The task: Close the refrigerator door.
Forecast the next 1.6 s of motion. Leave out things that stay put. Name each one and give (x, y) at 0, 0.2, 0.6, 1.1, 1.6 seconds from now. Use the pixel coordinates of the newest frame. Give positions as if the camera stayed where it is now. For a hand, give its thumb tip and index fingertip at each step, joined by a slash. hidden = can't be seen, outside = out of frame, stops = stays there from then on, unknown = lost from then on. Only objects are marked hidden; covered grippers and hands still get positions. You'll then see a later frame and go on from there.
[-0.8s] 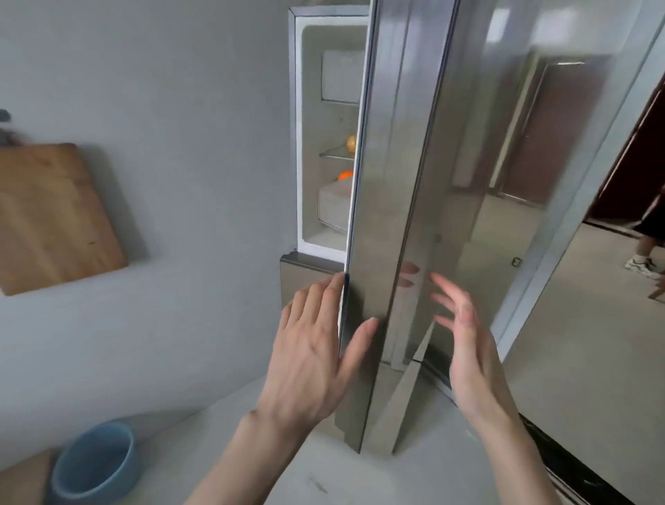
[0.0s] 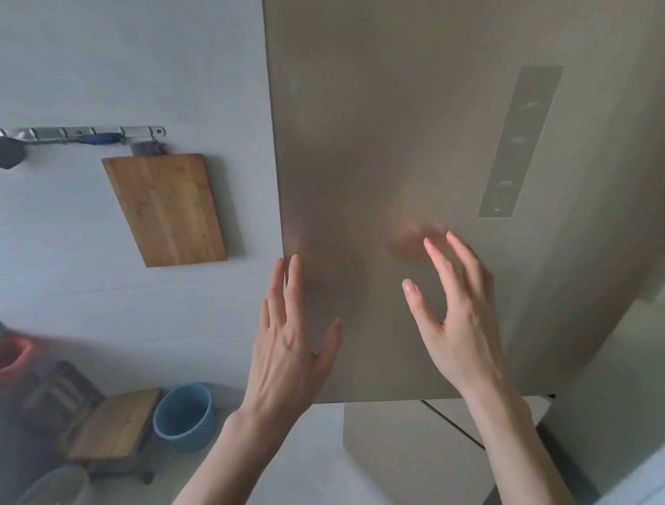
silver refrigerator door: (457, 198) (453, 188) (448, 181) (451, 180) (466, 176)
left hand: (338, 320)/(294, 259) (352, 307)/(328, 250) (362, 275)/(346, 230) (373, 253)/(363, 213) (398, 244)/(390, 207)
right hand: (411, 283)/(431, 241) (398, 273)/(418, 226) (398, 269)/(414, 228) (398, 257)/(415, 224) (420, 242)/(439, 210)

